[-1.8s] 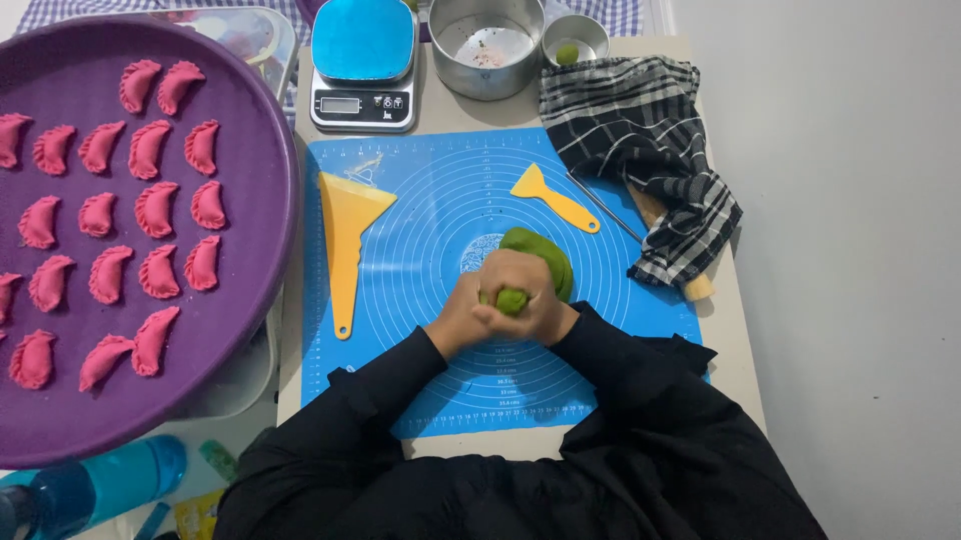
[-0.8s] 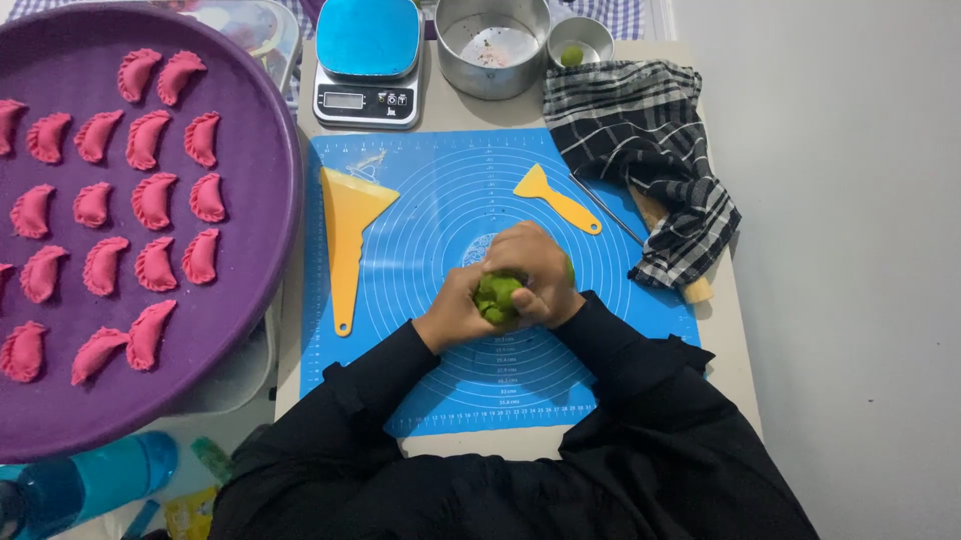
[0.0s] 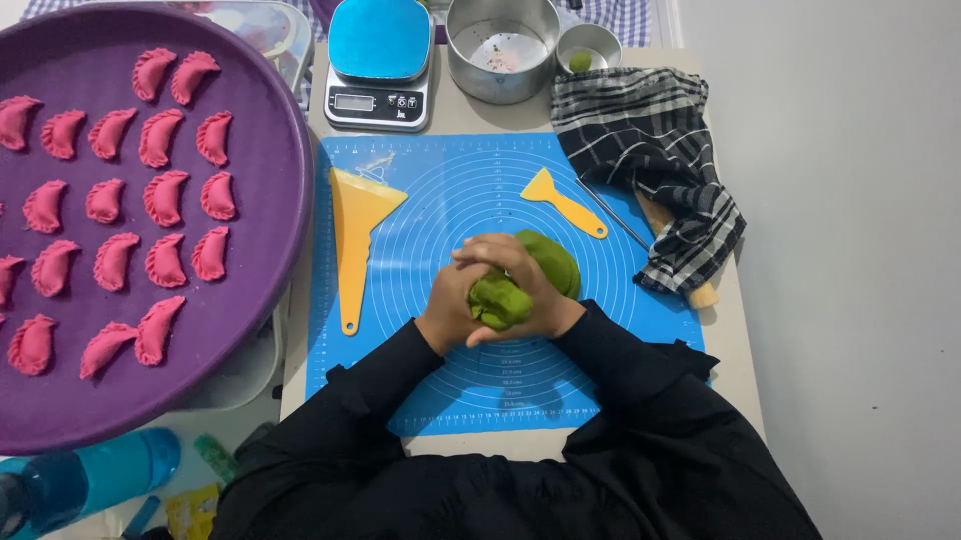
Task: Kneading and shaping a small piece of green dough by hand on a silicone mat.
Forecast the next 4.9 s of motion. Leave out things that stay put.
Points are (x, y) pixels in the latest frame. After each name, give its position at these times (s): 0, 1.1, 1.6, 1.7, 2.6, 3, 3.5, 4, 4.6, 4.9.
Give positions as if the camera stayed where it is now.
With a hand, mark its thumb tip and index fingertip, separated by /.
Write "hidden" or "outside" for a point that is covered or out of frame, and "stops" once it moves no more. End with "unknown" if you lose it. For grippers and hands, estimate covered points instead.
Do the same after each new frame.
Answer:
small piece of green dough: (499, 300) (535, 310) (482, 342) (485, 316) (502, 305) (500, 299) (468, 279) (483, 280) (506, 306) (507, 284)
left hand: (515, 300)/(509, 276) (486, 261)/(492, 287) (506, 259)/(519, 257) (498, 254)/(510, 244) (553, 313)/(530, 281) (544, 299)/(522, 293) (441, 228)/(451, 244) (486, 324)/(431, 216) (552, 335)/(486, 260) (555, 321)/(483, 241)
right hand: (463, 348)/(471, 252) (486, 312)/(506, 292) (454, 385)/(459, 365) (466, 365)/(474, 354) (550, 285)/(481, 223) (542, 270)/(474, 237) (461, 330)/(463, 245) (480, 311)/(461, 246) (487, 263)/(498, 287) (530, 234)/(500, 252)

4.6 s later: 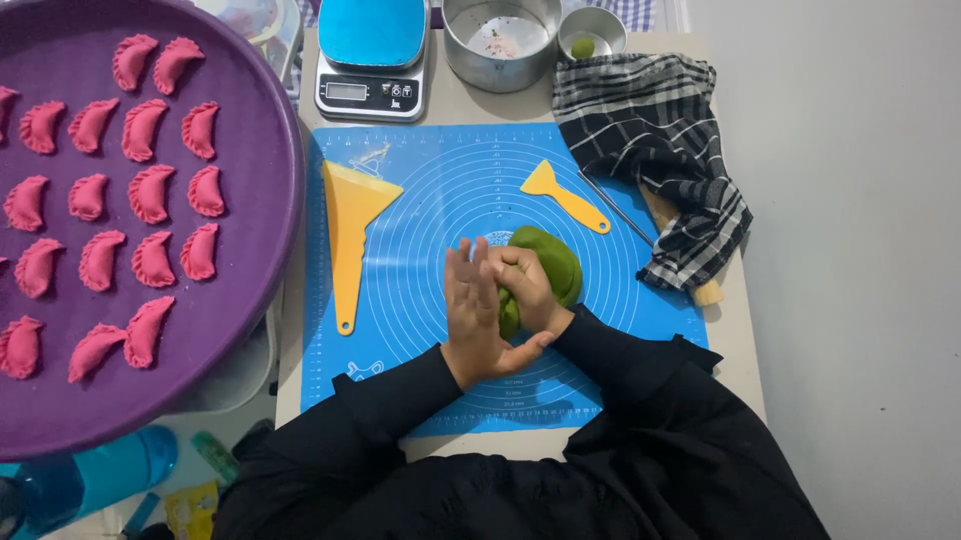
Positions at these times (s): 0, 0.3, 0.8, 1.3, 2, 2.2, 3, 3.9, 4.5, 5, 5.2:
small piece of green dough: (508, 307) (509, 285) (514, 293) (513, 280) (489, 257) (492, 261) (485, 280) (459, 269) (487, 326) (467, 309) (459, 305)
left hand: (556, 337)/(487, 262) (559, 321)/(484, 242) (560, 306)/(530, 270) (544, 279)/(523, 274) (479, 271)/(488, 240) (473, 245)/(476, 225) (466, 234)/(490, 207) (395, 204)/(462, 195) (407, 200)/(472, 198) stops
right hand: (488, 262)/(500, 287) (533, 232)/(501, 251) (565, 227)/(466, 222) (560, 220)/(476, 237) (509, 282)/(486, 239) (495, 278)/(481, 232) (473, 274)/(474, 262) (421, 281)/(457, 262) (453, 327)/(478, 321) (432, 320)/(465, 293) (426, 309)/(461, 293)

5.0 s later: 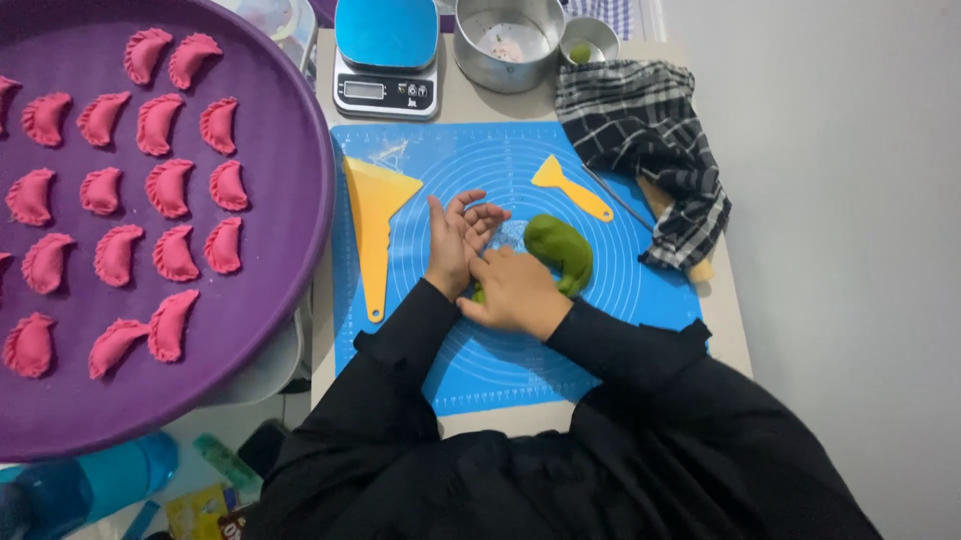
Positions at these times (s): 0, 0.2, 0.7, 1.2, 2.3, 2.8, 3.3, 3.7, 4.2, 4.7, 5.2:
small piece of green dough: (486, 293) (481, 288) (490, 289) (490, 288) (530, 273) (503, 286) (479, 287) (483, 287) (505, 291) (517, 306) (525, 333)
left hand: (424, 198)/(480, 196) (421, 200)/(479, 196) (428, 193)/(485, 193) (448, 193)/(483, 198) (462, 187)/(492, 192) (475, 191)/(500, 192) (449, 191)/(497, 196) (426, 200)/(489, 196) (439, 192)/(492, 195) (461, 191)/(500, 196) (470, 196)/(501, 199)
right hand: (456, 303)/(481, 279) (450, 293)/(481, 278) (466, 287)/(491, 285) (465, 292)/(493, 287) (566, 286)/(517, 265) (522, 267)/(513, 266) (441, 293)/(472, 262) (450, 308)/(473, 266) (509, 280)/(508, 262) (488, 310)/(510, 294) (499, 345)/(504, 318)

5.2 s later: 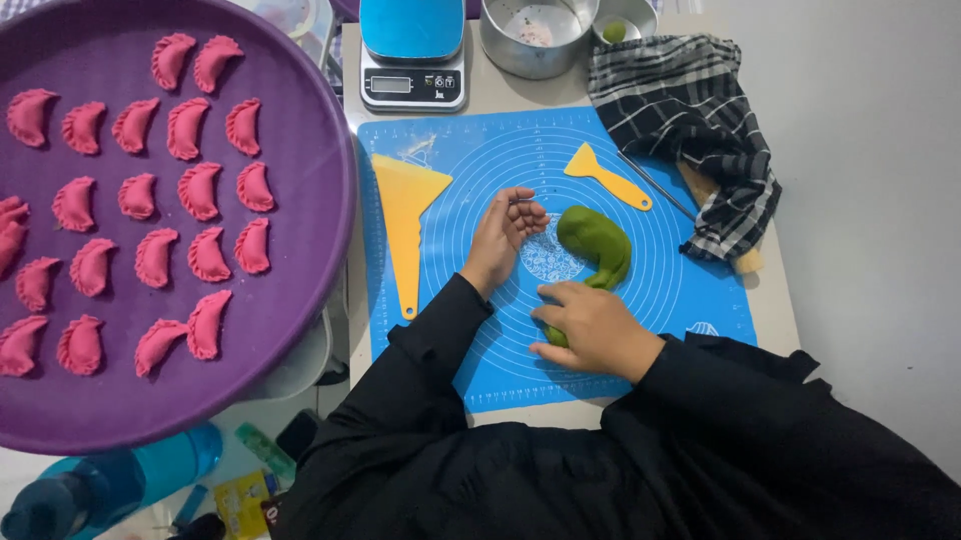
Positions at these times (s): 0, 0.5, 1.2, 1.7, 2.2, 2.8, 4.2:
small piece of green dough: (559, 332) (564, 318) (568, 210) (518, 208) (514, 217) (517, 225) (518, 236)
left hand: (499, 192)/(530, 193) (502, 194)/(531, 193) (507, 206)/(521, 186) (524, 200)/(510, 183) (517, 197)/(504, 213) (536, 213)/(508, 237) (505, 220)/(519, 215)
right hand: (532, 345)/(536, 316) (535, 325)/(551, 319) (609, 166)/(564, 189) (536, 203)/(526, 201) (536, 203)/(537, 193) (546, 196)/(513, 216) (546, 212)/(521, 197)

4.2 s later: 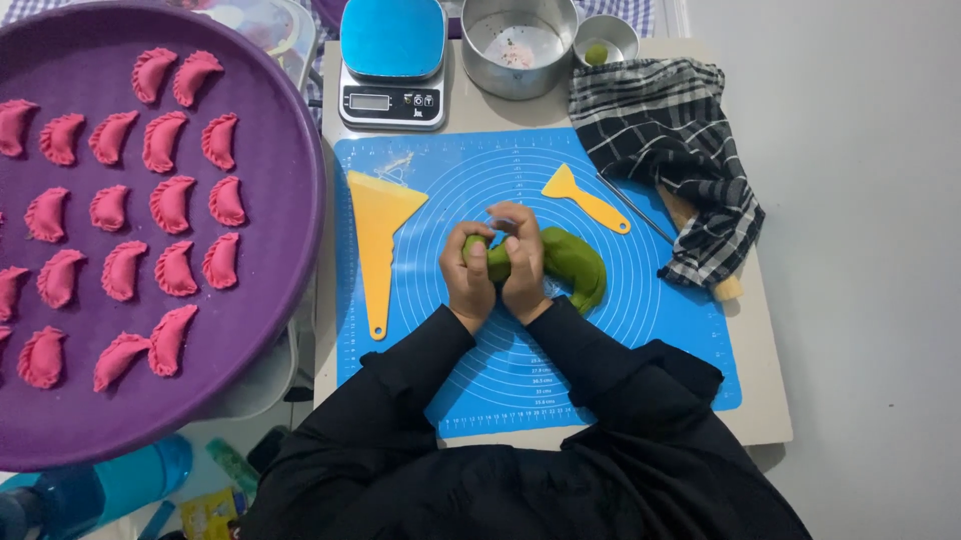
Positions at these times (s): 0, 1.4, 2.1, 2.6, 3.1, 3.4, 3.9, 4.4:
left hand: (476, 240)/(493, 234) (473, 229)/(469, 231) (437, 220)/(468, 262) (463, 224)/(485, 231) (502, 251)/(501, 215) (539, 272)/(516, 216) (535, 254)/(517, 245) (518, 241)/(502, 238)
right hand: (516, 233)/(492, 217) (533, 213)/(475, 233) (544, 206)/(486, 227) (521, 210)/(491, 241) (519, 211)/(492, 228) (542, 214)/(517, 191) (539, 208)/(478, 215) (527, 203)/(480, 214)

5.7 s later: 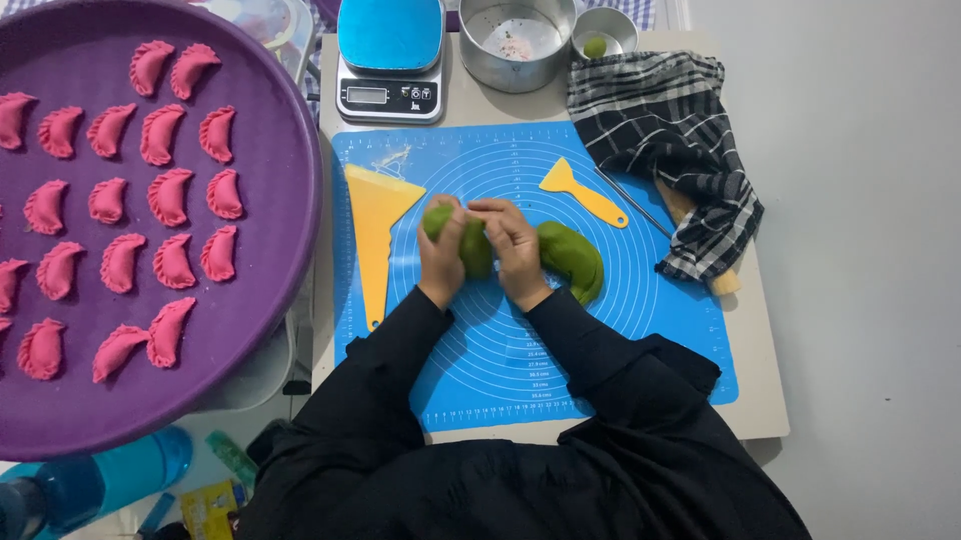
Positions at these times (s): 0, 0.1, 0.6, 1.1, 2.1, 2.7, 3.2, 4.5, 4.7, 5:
small piece of green dough: (463, 239) (462, 239) (459, 238) (461, 246) (471, 247) (462, 238) (463, 250) (490, 223) (480, 226) (477, 233)
left hand: (463, 207)/(462, 212) (451, 199)/(458, 207) (439, 188)/(471, 189) (456, 203)/(482, 190) (478, 209)/(492, 220) (458, 190)/(480, 201) (463, 197)/(490, 210) (458, 199)/(500, 199) (468, 204)/(492, 197) (486, 237)/(488, 232)
right hand: (491, 218)/(469, 213) (482, 220)/(463, 208) (482, 211)/(464, 207) (476, 230)/(471, 217) (493, 41)/(506, 5) (474, 213)/(465, 205) (476, 223)/(482, 216) (468, 231)/(478, 233) (450, 240)/(462, 227) (447, 258)/(468, 260)

